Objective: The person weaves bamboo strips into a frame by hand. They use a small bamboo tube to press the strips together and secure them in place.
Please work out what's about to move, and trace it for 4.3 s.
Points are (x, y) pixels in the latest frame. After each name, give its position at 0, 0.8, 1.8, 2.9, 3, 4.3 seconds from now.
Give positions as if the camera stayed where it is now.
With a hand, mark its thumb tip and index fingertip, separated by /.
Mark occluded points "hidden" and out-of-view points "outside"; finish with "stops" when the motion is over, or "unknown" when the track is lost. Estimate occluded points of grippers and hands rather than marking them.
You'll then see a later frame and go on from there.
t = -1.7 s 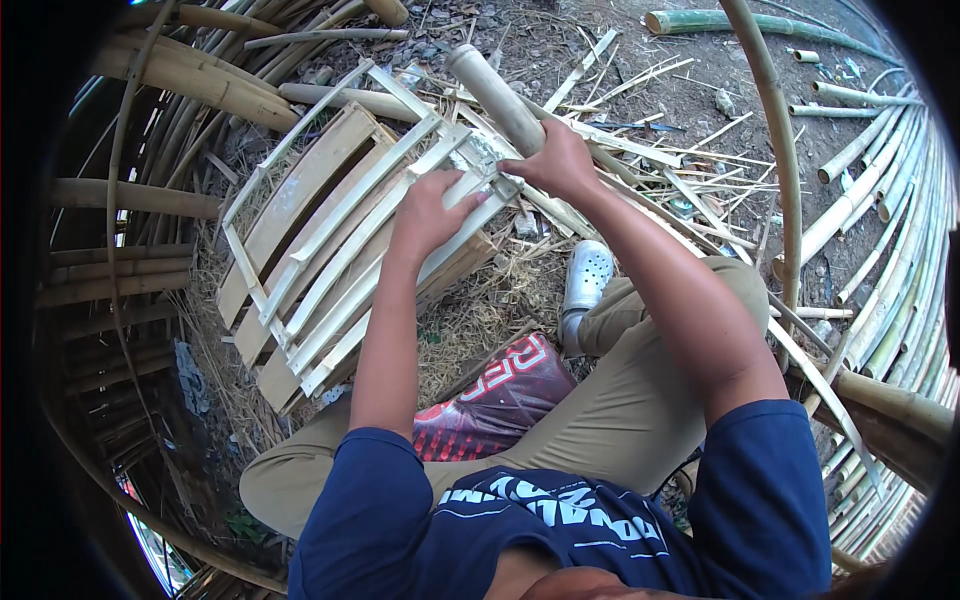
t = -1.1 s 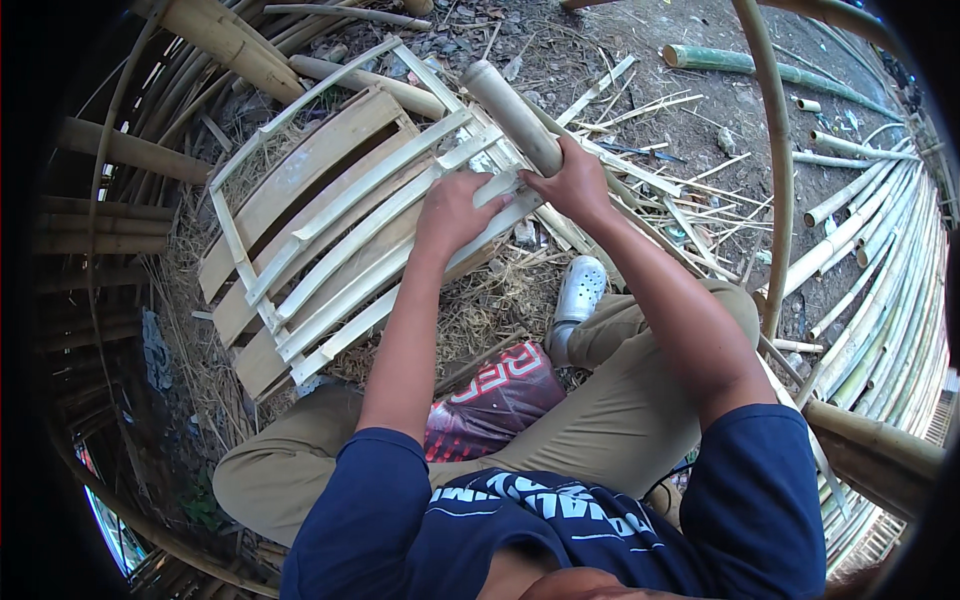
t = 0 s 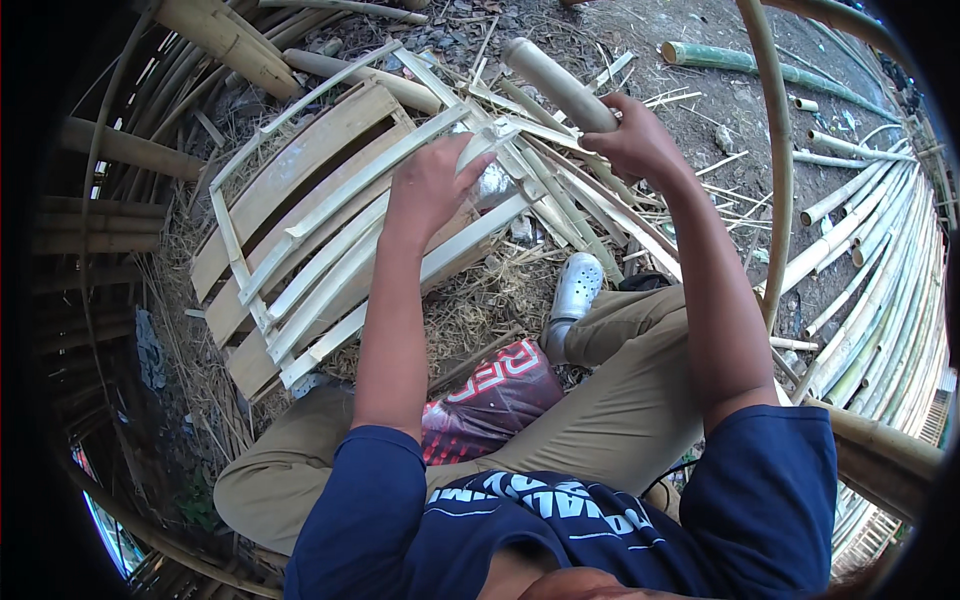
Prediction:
short bamboo tube: (569, 93) (561, 79) (418, 203) stops
left hand: (491, 156)/(468, 142) (488, 158)/(468, 140) (503, 225)/(495, 193) (518, 220)/(522, 184) (520, 221)/(523, 186) (530, 219)/(524, 188)
right hand: (582, 139)/(595, 116) (555, 133)/(570, 134) (509, 165)/(537, 157) (549, 193)/(556, 187) (550, 193)/(557, 187) (559, 195)/(561, 187)

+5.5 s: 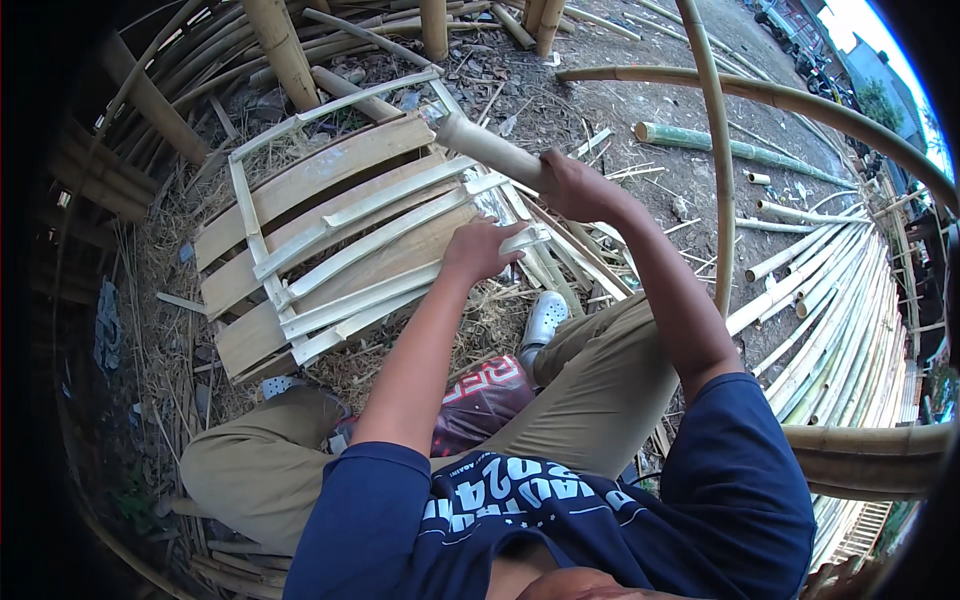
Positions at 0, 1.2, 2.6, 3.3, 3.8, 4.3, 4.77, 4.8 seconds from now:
short bamboo tube: (504, 157) (591, 183) (569, 226) (556, 229) (581, 225) (567, 212) (571, 229) (574, 231)
frame of pale bamboo strips: (378, 210) (397, 210) (415, 207) (408, 201) (409, 198) stops
left hand: (520, 256)/(522, 223) (517, 210)/(508, 180) (480, 148)/(465, 126) (480, 147)/(478, 118) (482, 145)/(478, 117) stops
right hand: (539, 199)/(541, 173) (564, 199)/(565, 202) (539, 210)/(532, 210) (539, 204)/(521, 207) (558, 199)/(535, 198) (548, 198)/(516, 196) (555, 203)/(527, 200) (559, 204)/(532, 201)

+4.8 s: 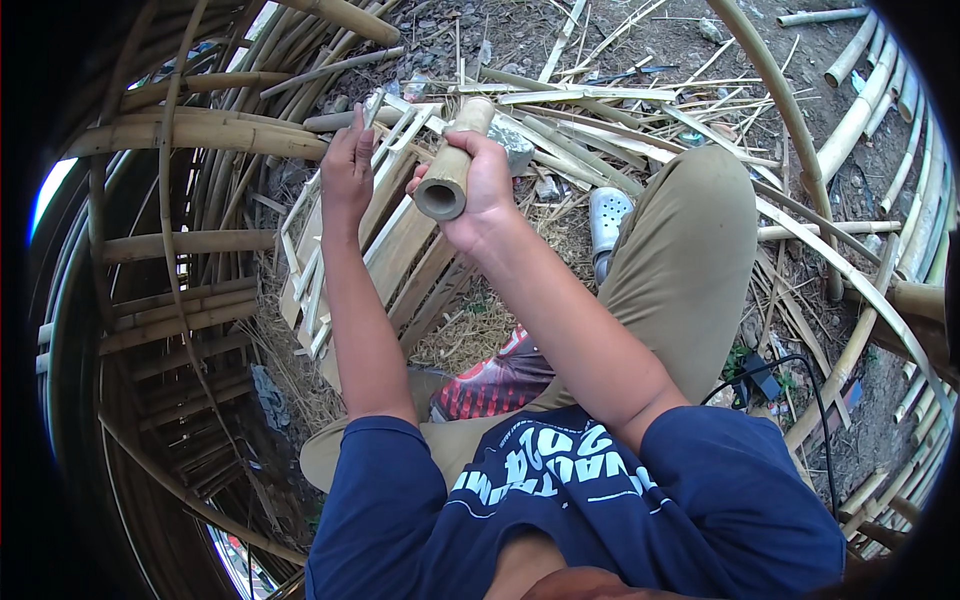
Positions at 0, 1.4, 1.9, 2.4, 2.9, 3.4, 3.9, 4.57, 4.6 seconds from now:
short bamboo tube: (456, 156) (446, 192) (446, 163) (438, 157) (432, 139) (455, 157) (497, 114) (482, 95) (479, 94)
frame of pale bamboo strips: (351, 210) (354, 210) (358, 207) (357, 208) (357, 210) (365, 210) stops
left hand: (371, 129)/(361, 107) (377, 131)/(368, 108) (381, 135)/(372, 111) (378, 136)/(369, 111) (380, 140)/(371, 114) (402, 152)/(389, 126) (458, 177)/(442, 164) (471, 189)/(457, 172) (470, 191)/(457, 173)
right hand: (450, 132)/(435, 144) (447, 218)/(442, 165) (459, 204)/(449, 142) (456, 205)/(443, 145) (447, 189)/(446, 125) (453, 179)/(466, 124) (471, 137)/(513, 90) (506, 132)/(521, 109) (501, 132)/(517, 109)

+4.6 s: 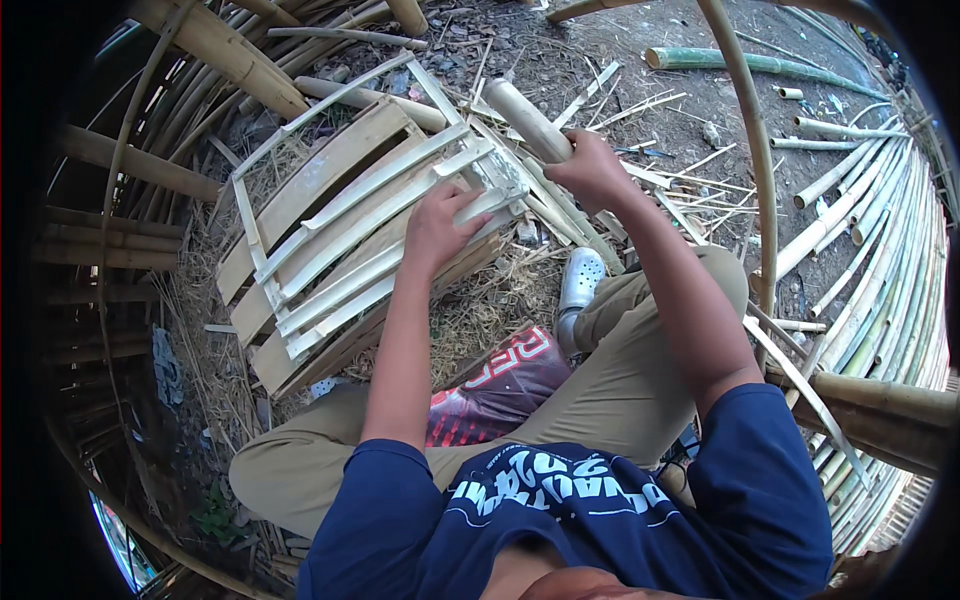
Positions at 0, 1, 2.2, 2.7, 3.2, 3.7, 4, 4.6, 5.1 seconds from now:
short bamboo tube: (538, 129) (531, 167) (500, 145) (506, 151) (529, 183) (511, 173) (506, 151) (495, 161) (494, 163)
frame of pale bamboo strips: (372, 201) (370, 208) (378, 208) (376, 210) (376, 214) (376, 221) (371, 212) stops
left hand: (488, 216)/(476, 194) (447, 195)/(434, 179) (441, 197)/(427, 175) (448, 203)/(437, 180) (457, 217)/(445, 198) (450, 197)/(440, 180) (435, 176)/(430, 165) (431, 188)/(425, 175) (434, 190)/(424, 178)
right hand: (550, 174)/(563, 156) (517, 192)/(532, 189) (491, 190)/(487, 153) (491, 191)/(489, 165) (515, 209)/(528, 195) (496, 204)/(511, 196) (482, 189)/(493, 172) (478, 208)/(488, 182) (476, 207)/(488, 182)

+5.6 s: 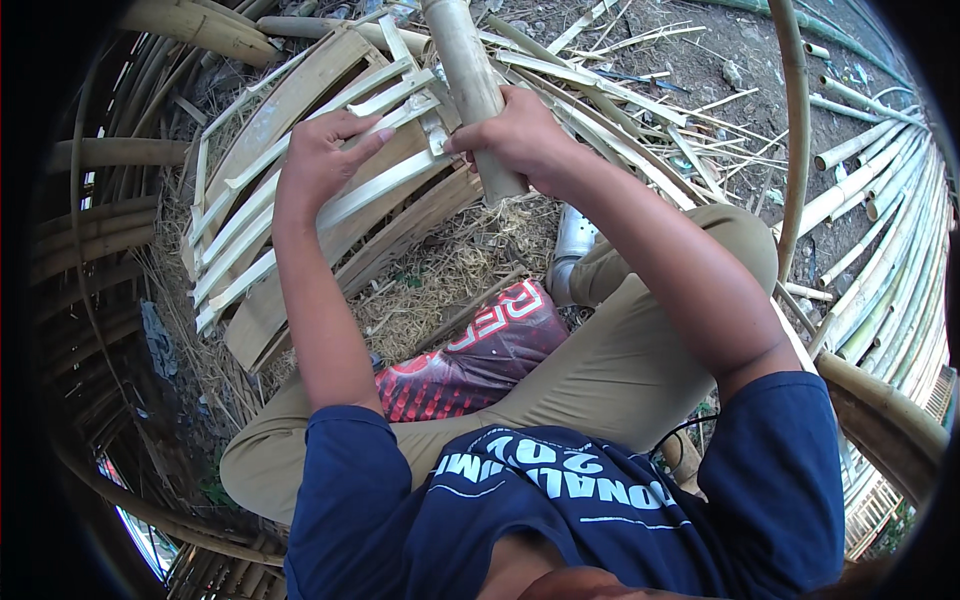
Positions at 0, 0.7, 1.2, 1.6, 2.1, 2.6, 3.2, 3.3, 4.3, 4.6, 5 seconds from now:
short bamboo tube: (474, 90) (493, 97) (491, 95) (503, 85) (507, 87) (504, 86) (552, 90) (555, 91) (544, 85) stops
left hand: (388, 135)/(378, 118) (404, 141)/(387, 125) (400, 138)/(387, 124) (425, 139)/(406, 123) (430, 143)/(414, 117) (457, 187)/(426, 123) (452, 186)/(425, 132) (452, 186)/(427, 135) (432, 155)/(435, 128) (433, 159)/(440, 124) (424, 164)/(441, 120)
right hand: (448, 146)/(466, 118) (452, 119)/(474, 115) (445, 138)/(473, 113) (465, 133)/(494, 108) (474, 129)/(501, 104) (488, 131)/(508, 101) (599, 119)/(599, 93) (602, 120)/(600, 94) (589, 108)/(586, 81) (591, 108)/(587, 82) (592, 108)/(578, 76)

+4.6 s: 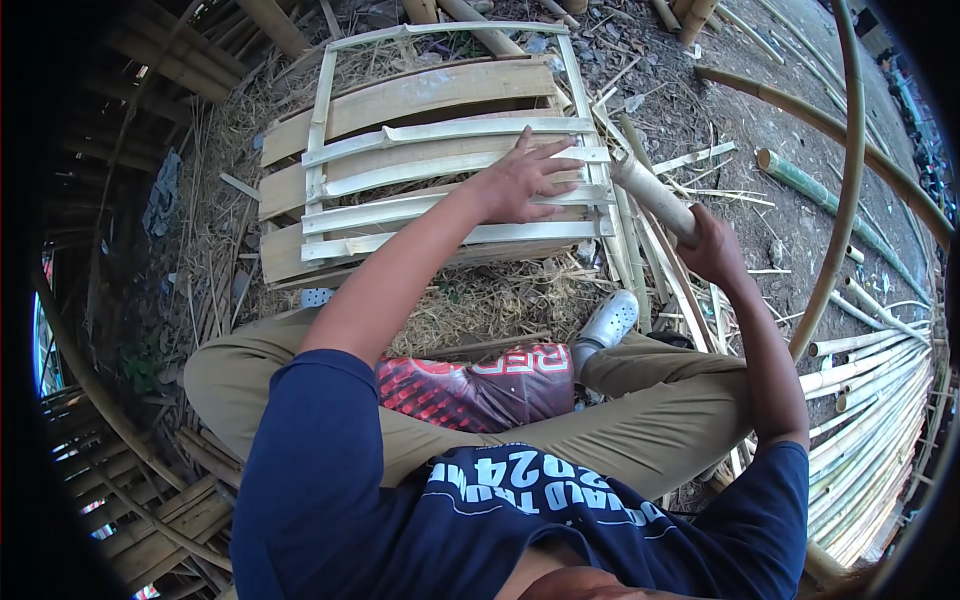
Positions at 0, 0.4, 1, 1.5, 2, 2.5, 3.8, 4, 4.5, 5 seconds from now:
short bamboo tube: (662, 202) (660, 202) (657, 204) (656, 216) (656, 210) (654, 206) (653, 214) (659, 221) (674, 218) (672, 205)
left hand: (554, 212)/(575, 189) (544, 210)/(577, 186) (538, 212)/(575, 186) (540, 214)/(579, 189) (549, 207)/(573, 182) (545, 175)/(540, 126) (527, 164)/(543, 125) stops
right hand: (682, 240)/(688, 220) (682, 240)/(685, 212) (681, 241)/(684, 210) (680, 247)/(684, 218) (683, 242)/(686, 224) (682, 240)/(686, 223) (673, 246)/(683, 220) (682, 233)/(691, 207) (698, 223)/(707, 204) (694, 219)/(702, 202)

